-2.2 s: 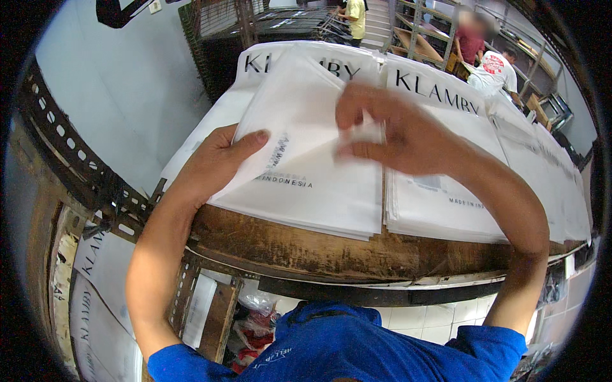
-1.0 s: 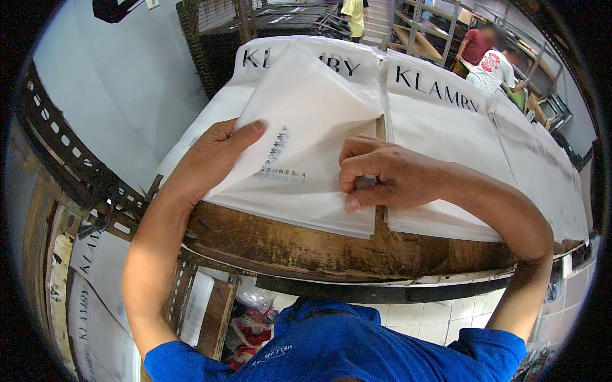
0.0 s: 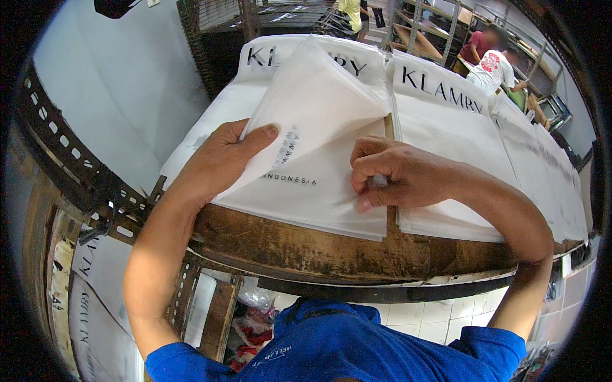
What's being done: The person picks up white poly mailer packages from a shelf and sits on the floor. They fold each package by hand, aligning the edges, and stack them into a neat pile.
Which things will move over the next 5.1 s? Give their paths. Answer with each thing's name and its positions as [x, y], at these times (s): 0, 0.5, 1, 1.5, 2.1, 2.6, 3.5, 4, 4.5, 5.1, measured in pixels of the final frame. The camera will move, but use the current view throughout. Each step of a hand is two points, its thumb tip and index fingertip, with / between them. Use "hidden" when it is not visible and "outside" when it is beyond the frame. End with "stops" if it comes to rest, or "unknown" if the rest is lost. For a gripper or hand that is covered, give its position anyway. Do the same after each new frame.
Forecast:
left hand: [274, 127]/[275, 141] [287, 148]/[285, 153] [275, 127]/[277, 142] [275, 128]/[277, 142] [276, 129]/[277, 143] [276, 130]/[276, 144] [275, 128]/[277, 144] [276, 129]/[279, 142] [280, 128]/[282, 144] [276, 131]/[273, 143]
right hand: [359, 210]/[366, 192] [321, 95]/[332, 96] [356, 207]/[358, 188] [351, 216]/[340, 188] [345, 204]/[347, 194] [353, 226]/[350, 204] [347, 186]/[354, 162] [357, 218]/[363, 200] [352, 172]/[353, 181] [359, 186]/[364, 155]

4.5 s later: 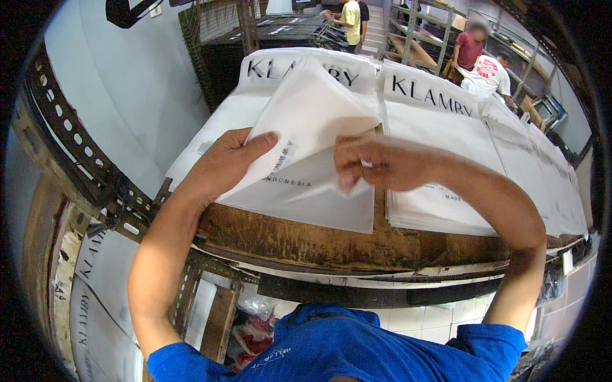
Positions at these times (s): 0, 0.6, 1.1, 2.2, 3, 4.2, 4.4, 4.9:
stack of white KLAMBY poly mailers: [296, 140] [291, 140] [297, 138] [296, 124] [286, 133] stops
left hand: [277, 134]/[279, 149] [273, 136]/[271, 148] [274, 136]/[274, 150] [287, 211]/[300, 159] [216, 138]/[200, 128] [207, 144]/[201, 135] [203, 134]/[201, 121] [195, 148]/[191, 135]
right hand: [343, 173]/[344, 181] [349, 184]/[353, 156] [346, 206]/[355, 195] [368, 183]/[333, 150] [367, 193]/[322, 149] [354, 188]/[326, 159] [365, 181]/[325, 159] [358, 179]/[318, 170]

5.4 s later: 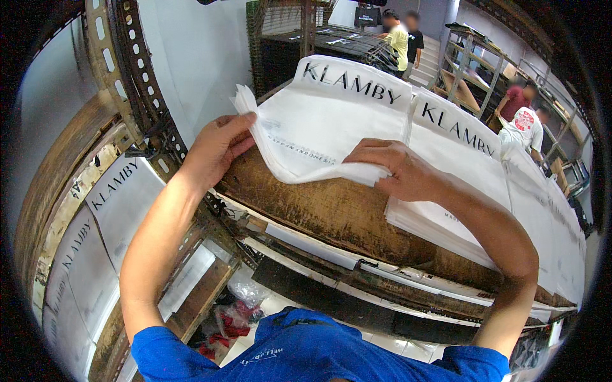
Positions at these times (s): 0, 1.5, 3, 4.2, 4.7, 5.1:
stack of white KLAMBY poly mailers: [330, 124] [310, 125] [299, 175] stops
left hand: [247, 110]/[252, 115] [266, 119]/[275, 115] [252, 230]/[261, 210] [248, 233]/[259, 211] [250, 232]/[261, 211] [245, 229]/[256, 212]
right hand: [374, 181]/[348, 162] [360, 170]/[352, 142] [343, 113]/[331, 86] [341, 114]/[330, 82] [340, 111]/[330, 86] [344, 110]/[345, 92]

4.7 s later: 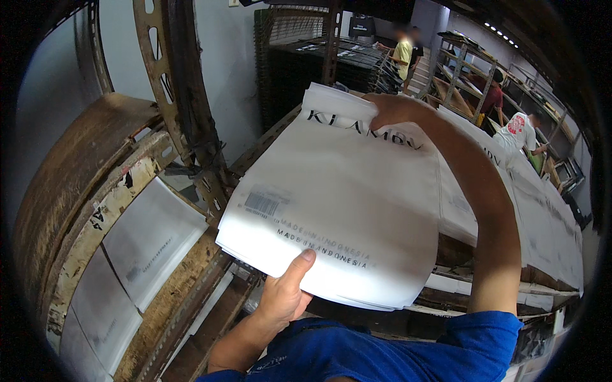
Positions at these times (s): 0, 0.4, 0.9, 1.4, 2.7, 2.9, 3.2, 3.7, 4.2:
stack of white KLAMBY poly mailers: [339, 196] [339, 194] [335, 114] [339, 100] [456, 187] [481, 185] [478, 175] [463, 189] [445, 188]
left hand: [312, 253]/[313, 230] [305, 250]/[308, 231] [286, 101]/[290, 99] [287, 90]/[272, 82] [457, 233]/[456, 214] [491, 233]/[491, 224] [502, 220]/[502, 226] [495, 221]/[493, 222] [489, 270]/[479, 250]
right hand: [374, 130]/[360, 104] [374, 128]/[371, 109] [411, 76]/[412, 73] [427, 92]/[420, 89] [493, 120]/[492, 106] [503, 123]/[503, 111] [499, 120]/[497, 112] [471, 138]/[466, 123] [472, 137]/[468, 124]

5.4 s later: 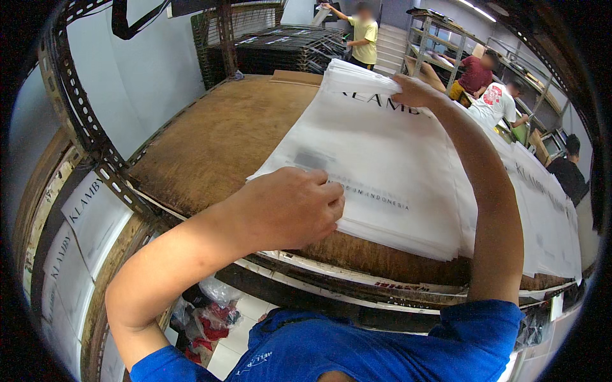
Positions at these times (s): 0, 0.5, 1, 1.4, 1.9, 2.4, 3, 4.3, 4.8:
stack of white KLAMBY poly mailers: [368, 160] [369, 161] [364, 139] [344, 130] [254, 252] outside [245, 357] [283, 359] [279, 364]
left hand: [327, 229]/[331, 207] [326, 222]/[332, 205] [341, 201]/[337, 186] [320, 166]/[323, 162] [143, 245]/[67, 201] [189, 308]/[224, 316] [227, 326]/[248, 335] [256, 332]/[273, 335] [257, 347]/[263, 341]
right hand: [395, 99]/[394, 84] [383, 121]/[377, 82] [379, 213]/[373, 194] [395, 210]/[386, 178] outside/[379, 339] unknown

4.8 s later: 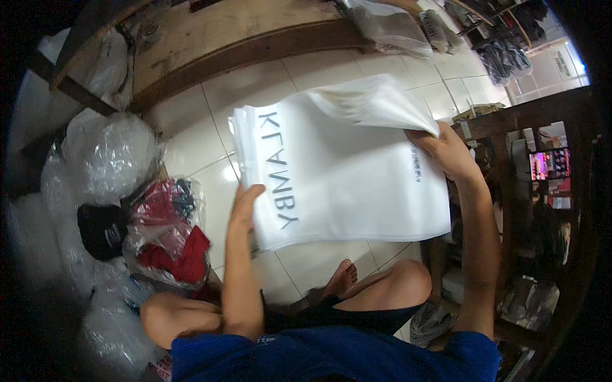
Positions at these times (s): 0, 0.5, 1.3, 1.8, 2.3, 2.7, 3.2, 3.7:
stack of white KLAMBY poly mailers: [339, 167] [308, 194] [307, 201] [302, 201] [297, 201] [319, 190] [305, 173] [327, 176]
left hand: [263, 188]/[259, 173] [273, 209]/[236, 199] [291, 216]/[258, 210] [290, 216]/[266, 208] [302, 214]/[263, 201] [310, 207]/[296, 189] [306, 202]/[304, 190] [314, 205]/[309, 190]
right hand: [408, 137]/[404, 135] [356, 178]/[356, 175] [327, 204]/[336, 186] [327, 206]/[334, 190] [315, 197]/[317, 188] [353, 197]/[355, 178] [342, 203]/[352, 133] [316, 218]/[321, 147]

